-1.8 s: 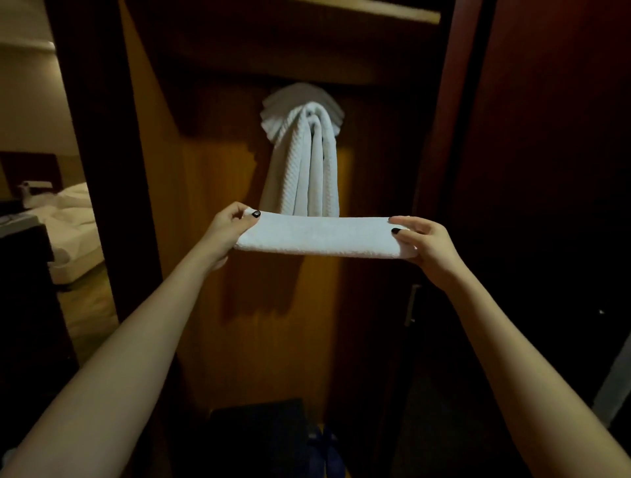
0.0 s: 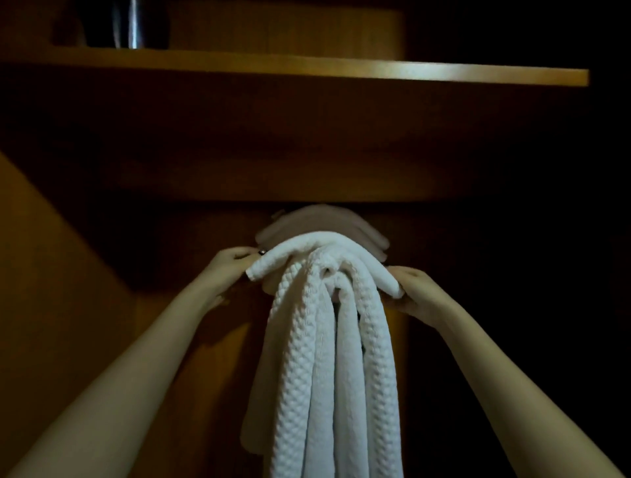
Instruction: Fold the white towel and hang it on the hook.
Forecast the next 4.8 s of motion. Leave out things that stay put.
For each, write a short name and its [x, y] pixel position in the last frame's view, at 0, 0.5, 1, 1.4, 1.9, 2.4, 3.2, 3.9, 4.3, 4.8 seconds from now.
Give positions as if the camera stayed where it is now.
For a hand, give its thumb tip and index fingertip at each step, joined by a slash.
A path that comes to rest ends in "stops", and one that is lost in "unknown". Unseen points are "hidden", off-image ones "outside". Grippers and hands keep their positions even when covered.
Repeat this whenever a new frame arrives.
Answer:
small white towel: [324, 239] [326, 243] [328, 247] [338, 298] hidden hidden hidden hidden hidden hidden

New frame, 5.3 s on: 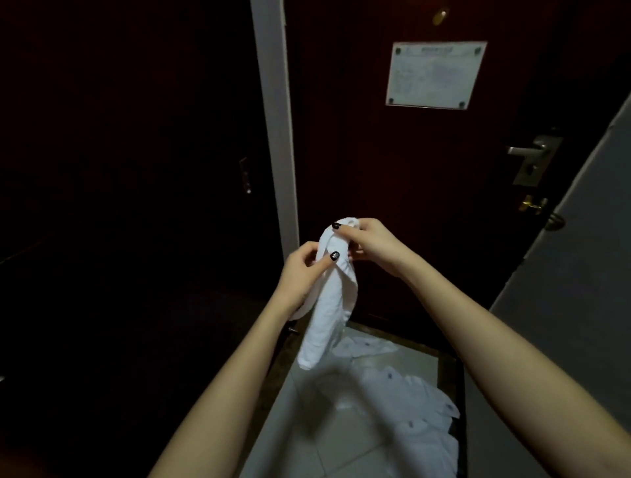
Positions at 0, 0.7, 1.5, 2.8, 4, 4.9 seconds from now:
small white towel with red logo: [330, 291] [227, 451] outside outside hidden hidden
left hand: [334, 252]/[335, 253] [180, 384]/[195, 405] outside unknown
right hand: [335, 228]/[331, 238] [237, 363]/[249, 386] outside outside unknown

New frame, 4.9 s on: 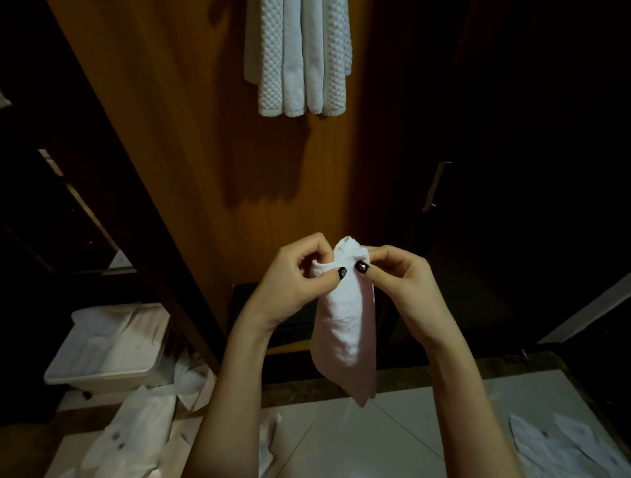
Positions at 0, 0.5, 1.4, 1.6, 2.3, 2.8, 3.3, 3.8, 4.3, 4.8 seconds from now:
small white towel with red logo: [345, 315] [345, 314] [348, 279] [347, 236] [345, 180] [345, 183] [365, 205] [387, 199] [374, 199] [370, 187]
left hand: [344, 270]/[325, 274] [332, 259]/[322, 245] [335, 210]/[346, 196] [327, 171]/[330, 149] [307, 123]/[294, 98] [293, 123]/[279, 95] [327, 117]/[323, 97] [357, 103]/[354, 84] [339, 104]/[337, 84] [309, 128]/[295, 106]
right hand: [359, 266]/[351, 262] [354, 261]/[355, 264] [356, 253]/[351, 261] [351, 260]/[353, 254] [384, 262]/[386, 257] [413, 248]/[412, 251] [413, 269]/[401, 259] [417, 288]/[407, 287] [405, 280]/[408, 295] [449, 231]/[441, 215]

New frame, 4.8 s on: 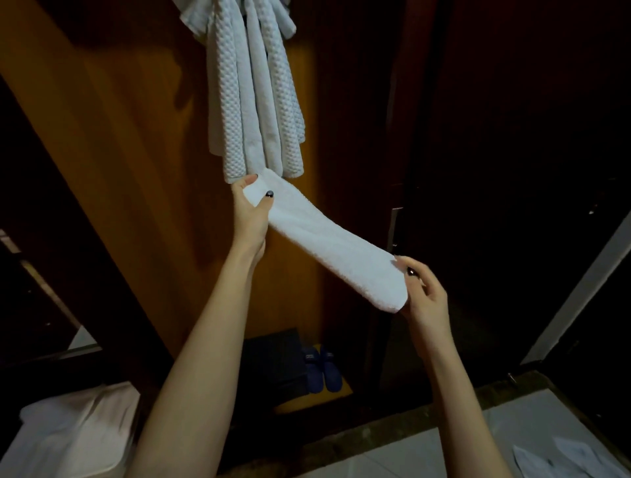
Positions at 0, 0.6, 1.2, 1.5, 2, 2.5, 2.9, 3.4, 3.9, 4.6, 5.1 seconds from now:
small white towel with red logo: [328, 243] [281, 134] outside outside outside outside outside outside outside hidden hidden
left hand: [270, 195]/[256, 178] [210, 119]/[209, 104] outside outside outside outside/[192, 1] outside outside [366, 152]/[370, 134] outside outside
right hand: [404, 272]/[394, 258] [360, 142]/[349, 126] outside outside outside [288, 12]/[285, 19] outside outside [393, 170]/[398, 149] outside outside

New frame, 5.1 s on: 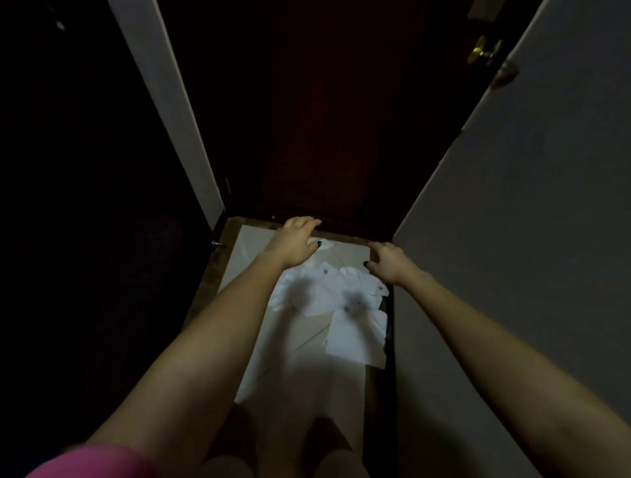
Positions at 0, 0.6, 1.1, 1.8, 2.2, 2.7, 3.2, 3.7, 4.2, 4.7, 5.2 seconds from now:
small white towel with blue logo: [323, 293] [323, 293] [320, 290] [313, 274] [292, 199] [215, 134] outside hidden hidden hidden hidden
left hand: [318, 241]/[317, 218] [310, 288]/[307, 281] [312, 312]/[307, 309] [309, 251]/[308, 255] [285, 160]/[289, 164] [148, 30]/[162, 42] outside unknown
right hand: [365, 263]/[369, 243] [329, 299]/[331, 291] [322, 312]/[323, 305] [325, 253]/[326, 258] [307, 186]/[304, 193] [189, 65]/[182, 67] outside unknown

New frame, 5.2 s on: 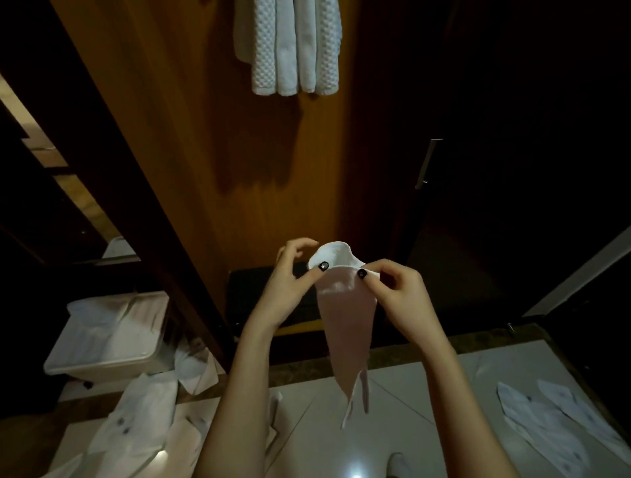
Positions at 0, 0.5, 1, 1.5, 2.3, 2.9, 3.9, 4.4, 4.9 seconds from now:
small white towel with blue logo: [346, 315] [389, 318] [368, 316] [393, 307] [354, 291] [366, 299] [355, 287] [354, 292] [366, 294]
left hand: [327, 264]/[322, 248] [363, 279]/[356, 282] [349, 248]/[335, 247] [365, 267]/[369, 219] [360, 252]/[359, 251] [361, 250]/[355, 250] [353, 231]/[351, 226] [357, 231]/[356, 227] [363, 241]/[360, 233]
right hand: [363, 270]/[353, 273] [426, 276]/[427, 282] [416, 263]/[415, 253] [396, 255]/[389, 255] [390, 262]/[391, 246] [380, 252]/[374, 244] [376, 239]/[384, 233] [370, 245]/[371, 236] [382, 240]/[388, 227]

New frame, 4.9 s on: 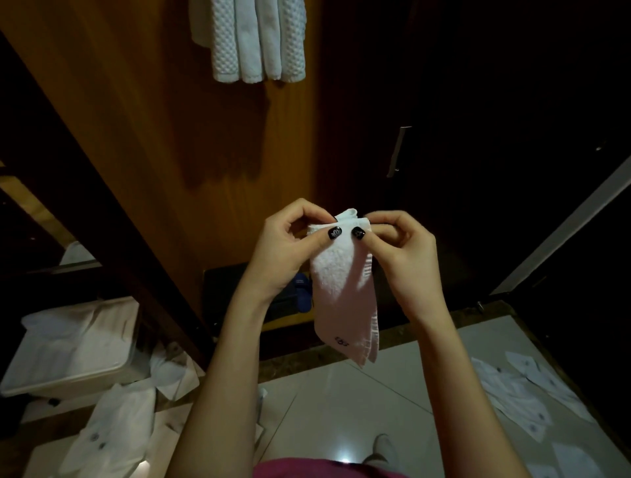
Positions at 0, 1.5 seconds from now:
small white towel with blue logo: [344, 286] [342, 156]
left hand: [339, 232]/[336, 224] [329, 104]/[325, 71]
right hand: [358, 230]/[363, 217] [358, 224]/[370, 197]

